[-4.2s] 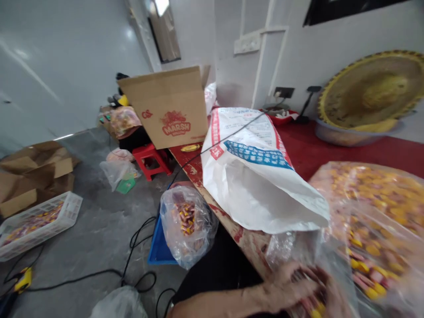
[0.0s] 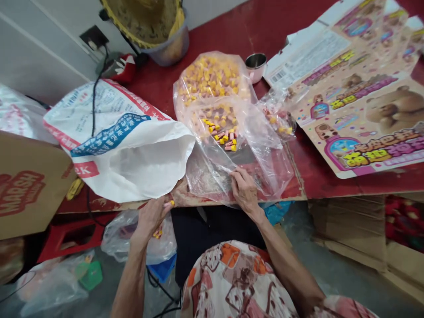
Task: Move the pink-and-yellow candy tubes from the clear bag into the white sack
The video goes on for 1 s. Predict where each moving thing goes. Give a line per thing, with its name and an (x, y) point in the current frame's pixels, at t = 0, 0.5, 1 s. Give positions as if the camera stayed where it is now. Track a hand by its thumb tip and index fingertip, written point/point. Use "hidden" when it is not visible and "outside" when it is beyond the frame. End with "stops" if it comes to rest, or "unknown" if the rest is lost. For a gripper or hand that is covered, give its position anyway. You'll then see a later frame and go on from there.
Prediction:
handful of pink-and-yellow candy tubes: (166, 206) (168, 206) (172, 195)
left hand: (168, 204)/(165, 204) (171, 204)/(168, 203) (175, 197)/(173, 192)

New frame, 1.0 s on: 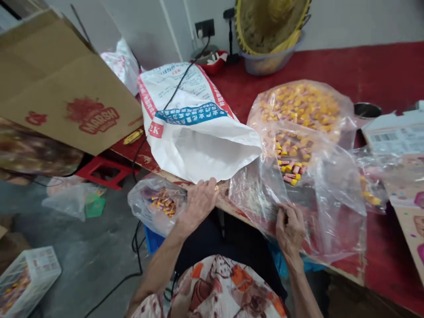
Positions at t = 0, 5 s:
left hand: (215, 192)/(214, 186) (154, 96)/(155, 102)
right hand: (281, 210)/(275, 206) (219, 92)/(223, 94)

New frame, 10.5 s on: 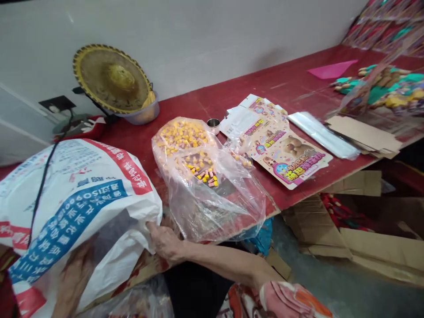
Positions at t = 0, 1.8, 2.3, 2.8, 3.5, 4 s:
white printed woven sack: (79, 216) (75, 222) (87, 224) (93, 214) stops
large clear bag of candy tubes: (199, 172) hidden (197, 175) (203, 180) (202, 178) (202, 170)
left hand: (92, 249)/(99, 229) (159, 200)/(156, 194) (179, 214)/(178, 206) (201, 208)/(200, 201) (193, 217)/(191, 214) (202, 221)/(199, 224)

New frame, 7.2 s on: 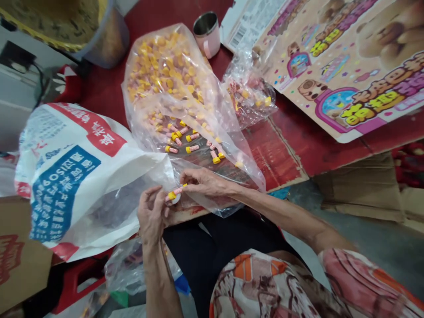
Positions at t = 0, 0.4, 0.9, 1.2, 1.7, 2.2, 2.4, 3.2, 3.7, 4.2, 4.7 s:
pink-and-yellow candy tube: (170, 197) (169, 201) (192, 195) (192, 193) hidden hidden hidden hidden hidden hidden hidden
pink-and-yellow candy tube: (180, 189) (183, 185) (191, 185) (193, 184) hidden hidden hidden hidden hidden hidden hidden
pink-and-yellow candy tube: (192, 148) (192, 148) (189, 149) (191, 155) (193, 165) (192, 168) (191, 169) hidden hidden hidden hidden
pink-and-yellow candy tube: hidden hidden hidden hidden hidden hidden hidden hidden (196, 187) (196, 175) (194, 181)
left hand: (166, 189)/(158, 188) (165, 192)/(160, 190) (191, 185)/(188, 186) (191, 183)/(188, 183) (194, 187)/(195, 185) (199, 189)/(199, 189) (196, 189)/(196, 190) (174, 217)/(175, 217) (133, 249)/(132, 243) (160, 188)/(161, 185) (183, 186)/(182, 185)
right hand: (177, 190)/(184, 185) (179, 188)/(182, 183) (195, 159)/(184, 155) (194, 156)/(190, 153) (192, 168)/(191, 168) (193, 171)/(191, 173) (192, 172)/(192, 174) (193, 190)/(198, 191) (193, 186)/(198, 188) (197, 180)/(196, 183) (191, 175)/(200, 179)

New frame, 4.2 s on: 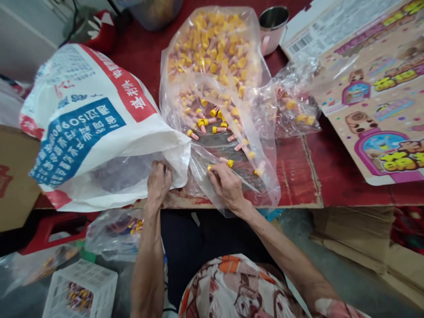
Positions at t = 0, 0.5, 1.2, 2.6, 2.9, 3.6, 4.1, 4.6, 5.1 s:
pink-and-yellow candy tube: (227, 162) hidden hidden (212, 168) (207, 169) (206, 169) (209, 167) stops
pink-and-yellow candy tube: (211, 168) (209, 173) hidden hidden hidden (157, 172) (164, 181) (173, 193) hidden
left hand: (167, 168)/(168, 166) (196, 173)/(193, 173) (211, 168)/(212, 173) (203, 184)/(202, 172) (198, 188)/(200, 186) (153, 166)/(152, 162) (156, 158)/(156, 157) (171, 177)/(162, 164) (195, 181)/(195, 171)
right hand: (211, 173)/(207, 175) (209, 166)/(214, 172) (226, 166)/(218, 160) (212, 172)/(207, 167) (208, 171)/(203, 171) (210, 171)/(202, 171) (212, 170)/(204, 168) stops

